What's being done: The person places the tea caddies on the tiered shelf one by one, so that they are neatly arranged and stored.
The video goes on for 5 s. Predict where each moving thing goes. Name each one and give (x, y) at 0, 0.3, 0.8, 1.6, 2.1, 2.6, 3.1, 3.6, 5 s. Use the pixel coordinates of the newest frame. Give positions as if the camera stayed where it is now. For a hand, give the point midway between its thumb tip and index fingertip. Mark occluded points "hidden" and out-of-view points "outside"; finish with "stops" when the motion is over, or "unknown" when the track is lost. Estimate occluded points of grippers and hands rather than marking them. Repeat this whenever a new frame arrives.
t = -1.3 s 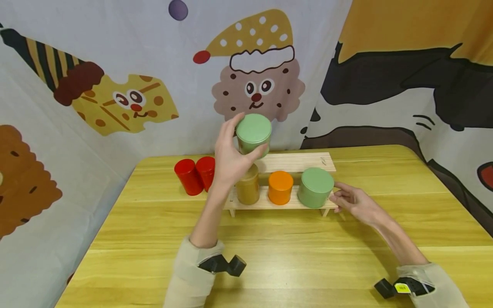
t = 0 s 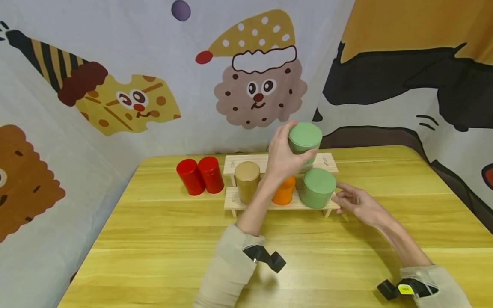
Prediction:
green round tea caddy: (304, 143) (309, 145) (312, 147) stops
left hand: (308, 136) (312, 138) (316, 139) (317, 138) (316, 135) (309, 129) (287, 127) (256, 132) (194, 158)

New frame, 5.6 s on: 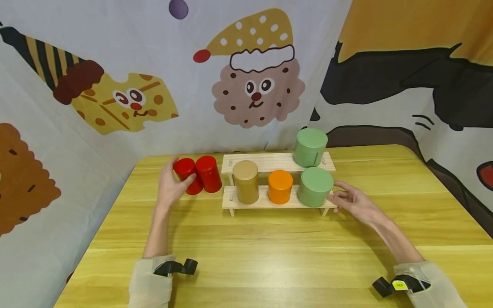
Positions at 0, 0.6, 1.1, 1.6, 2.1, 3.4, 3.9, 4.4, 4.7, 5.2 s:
tall red tea caddy: (188, 176) (187, 175) (176, 167) (173, 160) (186, 153) (235, 138) (257, 136) (274, 141) (276, 143) (278, 147)
left hand: (185, 166) (186, 168) (175, 159) (172, 150) (187, 144) (238, 128) (261, 128) (278, 130) (282, 133) (282, 136)

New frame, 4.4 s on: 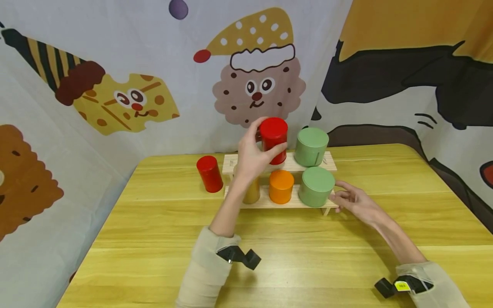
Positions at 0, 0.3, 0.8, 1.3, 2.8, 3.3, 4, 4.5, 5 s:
left hand: (278, 130) (283, 133) (283, 136) (284, 135) (238, 134) (215, 147) (204, 161) (209, 167) (208, 168)

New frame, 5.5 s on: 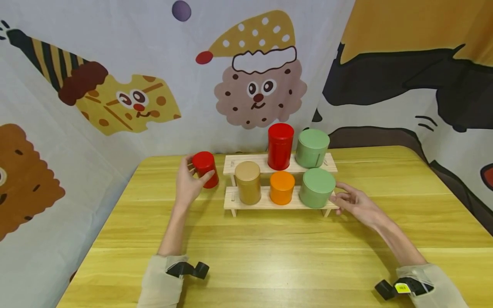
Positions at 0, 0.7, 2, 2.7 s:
tall red tea caddy: (206, 169) (206, 156) (242, 144) (245, 146)
left hand: (205, 163) (206, 148) (243, 136) (247, 136)

